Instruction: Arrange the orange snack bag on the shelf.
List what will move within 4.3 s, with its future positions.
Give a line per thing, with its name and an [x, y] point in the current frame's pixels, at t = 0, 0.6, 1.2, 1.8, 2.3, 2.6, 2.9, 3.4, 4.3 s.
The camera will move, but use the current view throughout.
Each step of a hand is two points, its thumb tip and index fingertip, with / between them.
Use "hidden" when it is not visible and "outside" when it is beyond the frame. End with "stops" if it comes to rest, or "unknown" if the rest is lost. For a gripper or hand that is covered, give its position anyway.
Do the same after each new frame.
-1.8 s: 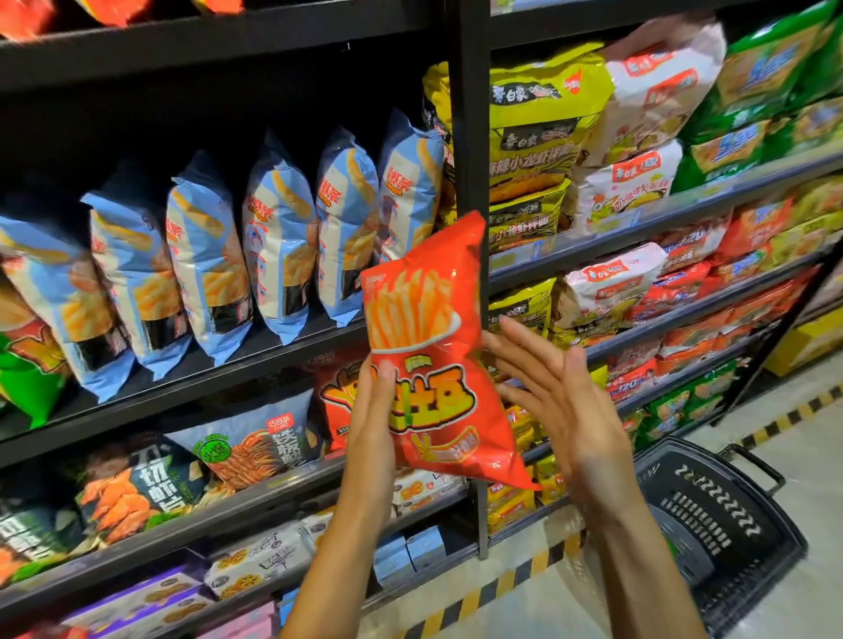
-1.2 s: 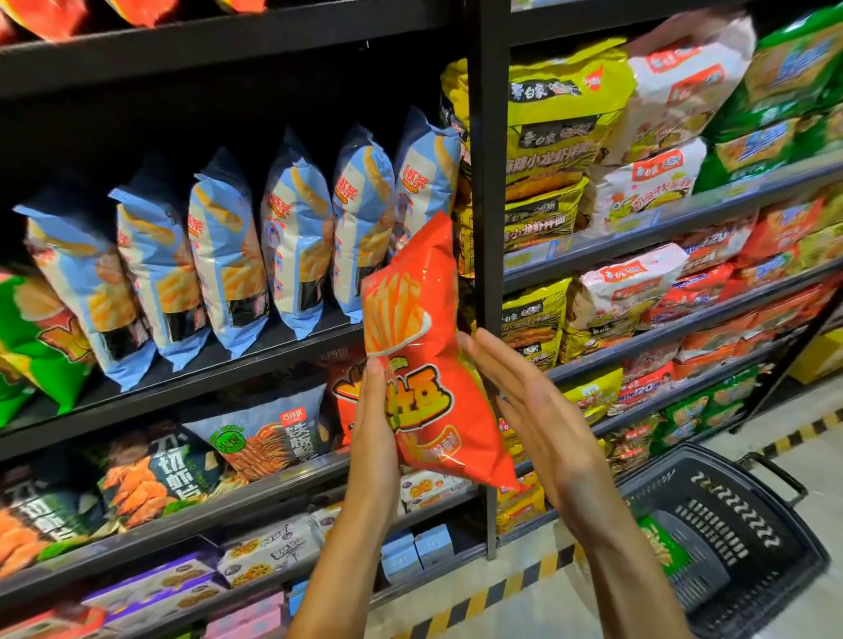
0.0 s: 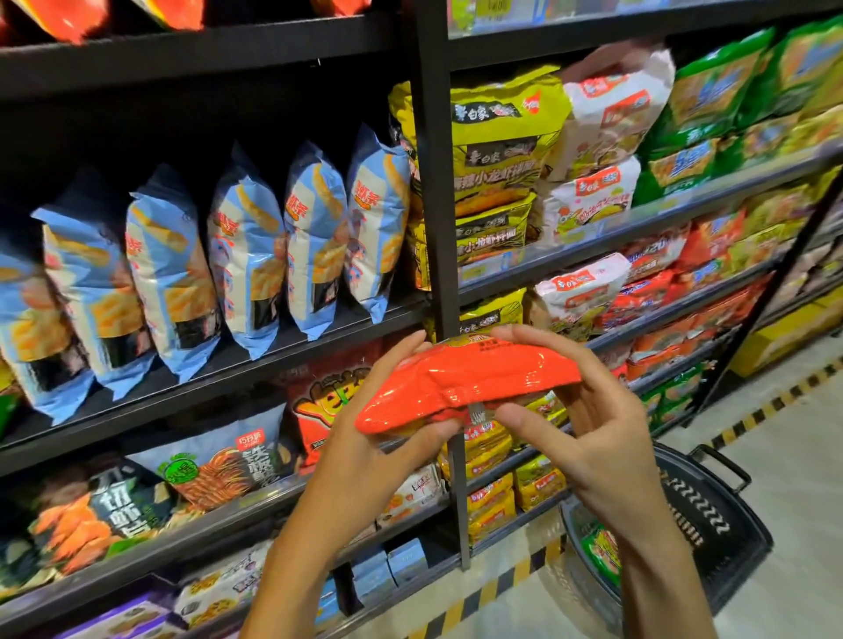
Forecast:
orange fries snack bag: [468, 382] [468, 407] [459, 401] [412, 99] outside outside outside outside outside
left hand: [459, 429]/[430, 337] [421, 387]/[445, 367] [366, 371]/[429, 360] [271, 89]/[361, 42] outside outside outside outside outside
right hand: [493, 417]/[510, 339] [498, 378]/[505, 376] [522, 357]/[491, 378] [553, 100]/[467, 88] outside outside outside outside outside

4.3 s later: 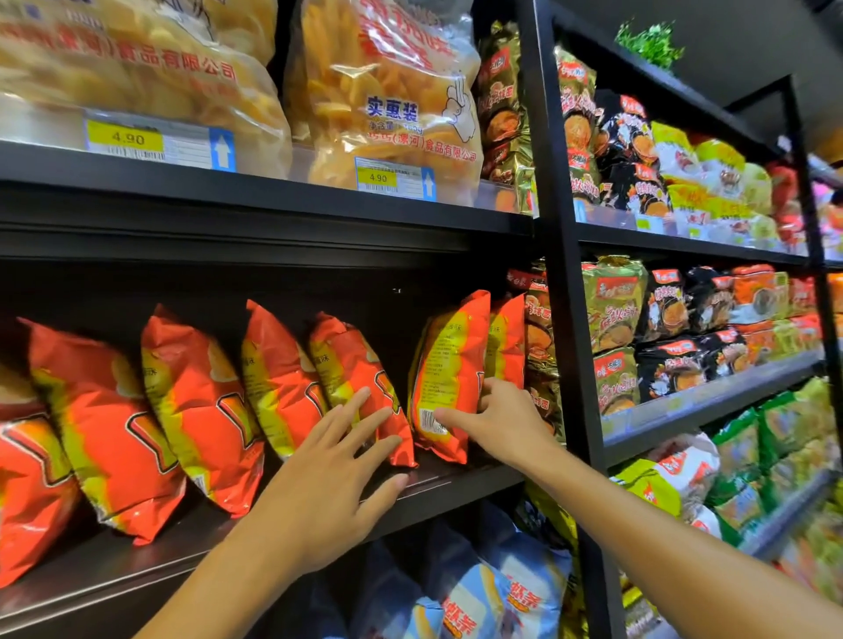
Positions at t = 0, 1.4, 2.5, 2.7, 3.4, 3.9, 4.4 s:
orange fries snack bag: [450, 375] [447, 482] stops
orange fries snack bag: [361, 382] [382, 356] outside outside outside outside outside
left hand: [408, 477]/[408, 422] [318, 470]/[317, 429] outside outside outside outside outside
right hand: [434, 416]/[452, 413] [373, 379]/[415, 311] outside outside outside outside outside

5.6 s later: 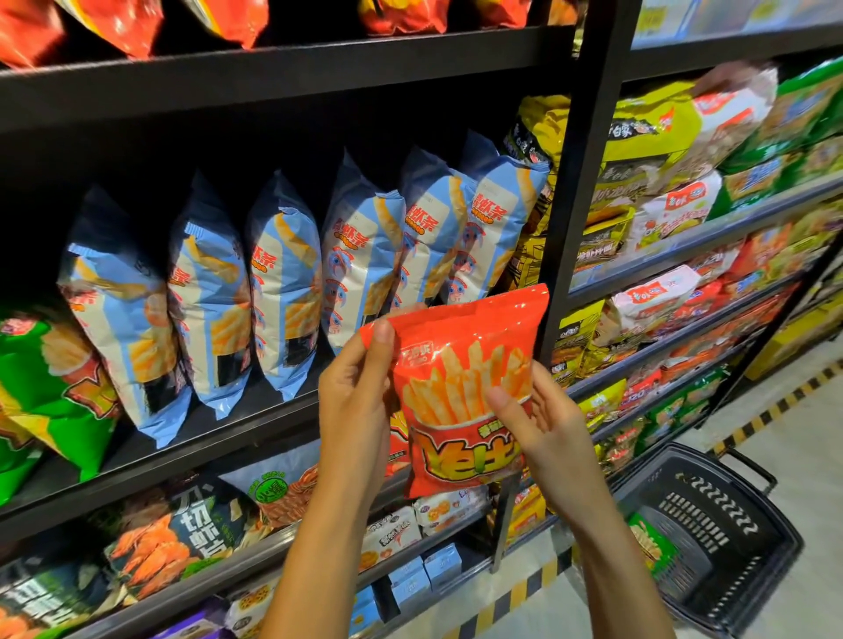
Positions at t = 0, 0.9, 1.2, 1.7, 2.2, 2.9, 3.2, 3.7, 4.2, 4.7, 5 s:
orange fries snack bag: [461, 393] [484, 360] [483, 355] [432, 378] [418, 362] [535, 374] [539, 387] [532, 376] [509, 388] [514, 385] [524, 381]
left hand: [394, 322]/[414, 308] [494, 459]/[462, 353] [470, 393]/[437, 338] [383, 363]/[407, 353] [370, 355]/[377, 337] [470, 436]/[484, 357] [539, 480]/[537, 371] [525, 432]/[487, 335] [489, 396]/[472, 338] [447, 354]/[490, 363] [446, 346]/[479, 355]
right hand: [487, 397]/[485, 359] [512, 358]/[512, 331] [477, 385]/[517, 333] [502, 387]/[459, 365] [426, 451]/[446, 357] [583, 374]/[560, 356] [583, 377]/[544, 378] [571, 414]/[562, 343] [542, 370]/[540, 342] [589, 353]/[539, 349] [596, 349]/[541, 338]

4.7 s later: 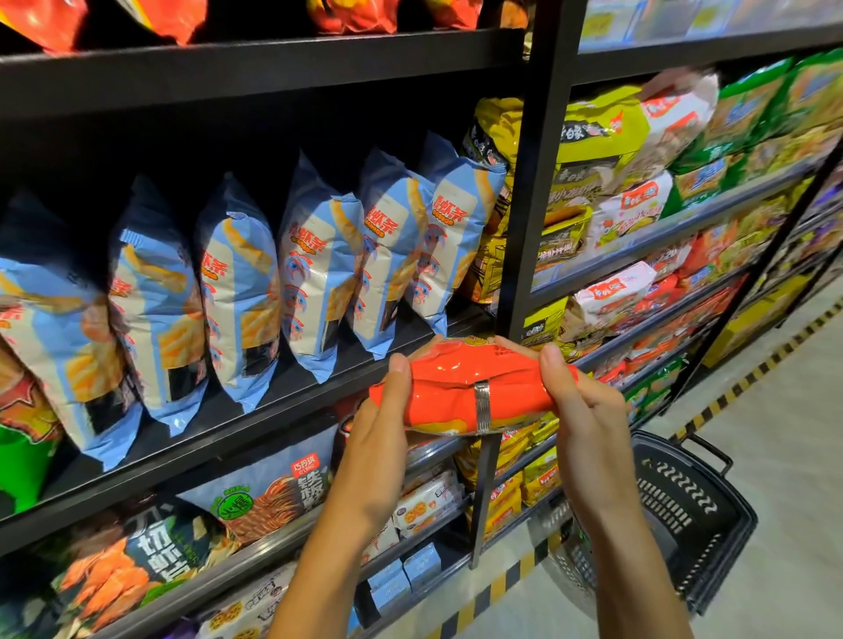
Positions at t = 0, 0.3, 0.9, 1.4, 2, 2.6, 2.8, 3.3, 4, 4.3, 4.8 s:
orange fries snack bag: [474, 389] [480, 384] [478, 368] [484, 269] [326, 13] outside outside outside outside stops
orange fries snack bag: [167, 17] [167, 17] [167, 17] [167, 17] [167, 17] [167, 17] [167, 17] [167, 17] [167, 17] outside outside
left hand: [405, 361]/[451, 367] [404, 353]/[442, 359] [419, 400]/[454, 372] [458, 327]/[429, 229] [323, 56]/outside outside outside outside outside outside outside
right hand: [546, 354]/[498, 352] [553, 349]/[500, 341] [553, 377]/[516, 323] [544, 323]/[558, 222] [433, 93]/outside outside outside outside outside outside outside

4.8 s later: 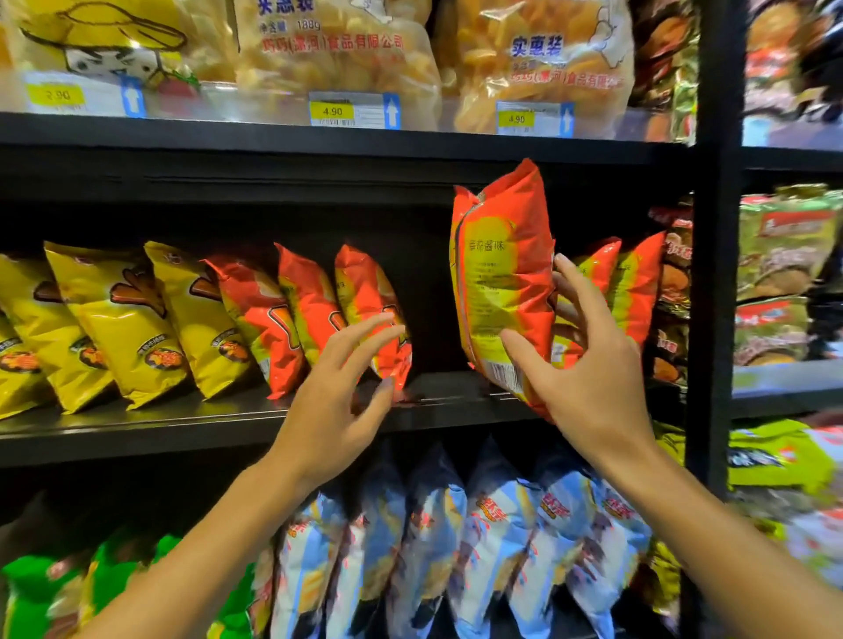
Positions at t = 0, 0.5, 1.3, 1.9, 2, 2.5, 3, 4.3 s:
orange fries snack bag: [504, 283] [471, 439] outside outside outside outside outside outside
left hand: [393, 377]/[399, 325] [496, 506]/[462, 433] outside/[403, 590] outside outside outside outside [351, 595]/[380, 588]
right hand: [505, 336]/[558, 256] [487, 562]/[526, 454] [472, 628]/[481, 564] outside outside outside outside outside/[452, 634]

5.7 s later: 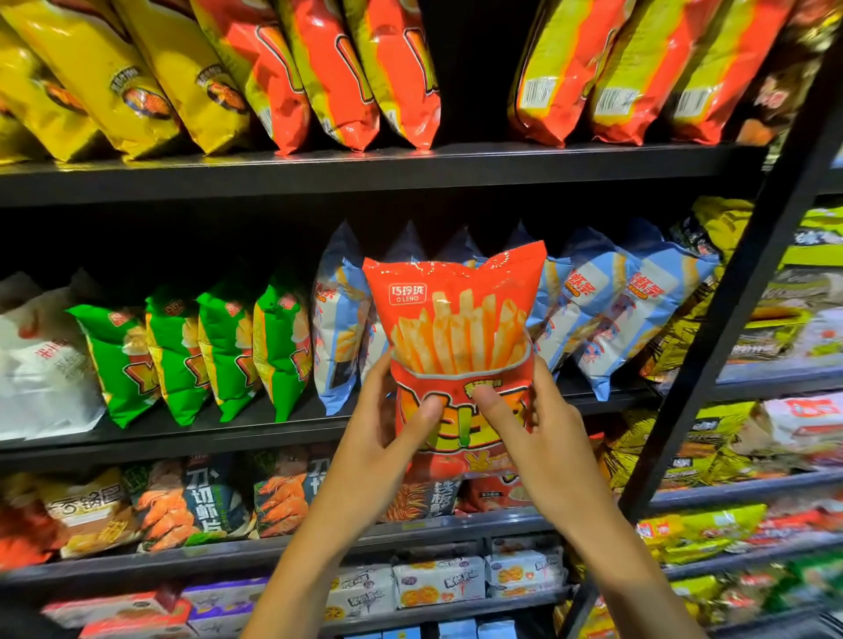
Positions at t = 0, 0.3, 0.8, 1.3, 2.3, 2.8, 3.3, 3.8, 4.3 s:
orange fries snack bag: [461, 358] [415, 362] [475, 330] [505, 368] [499, 412] [498, 400] [520, 320] [531, 148] outside
left hand: [439, 399]/[418, 345] [371, 355]/[387, 350] [434, 368]/[423, 324] [490, 436]/[493, 356] [466, 399]/[473, 351] [433, 362]/[498, 368] [408, 306]/[466, 301] [467, 228]/[464, 78] [477, 70]/outside
right hand: [481, 386]/[491, 330] [546, 375]/[460, 347] [497, 406]/[504, 337] [556, 365]/[525, 360] [552, 380]/[536, 377] [576, 345]/[531, 365] [711, 277]/[593, 264] [568, 228]/[568, 158] [576, 40]/outside

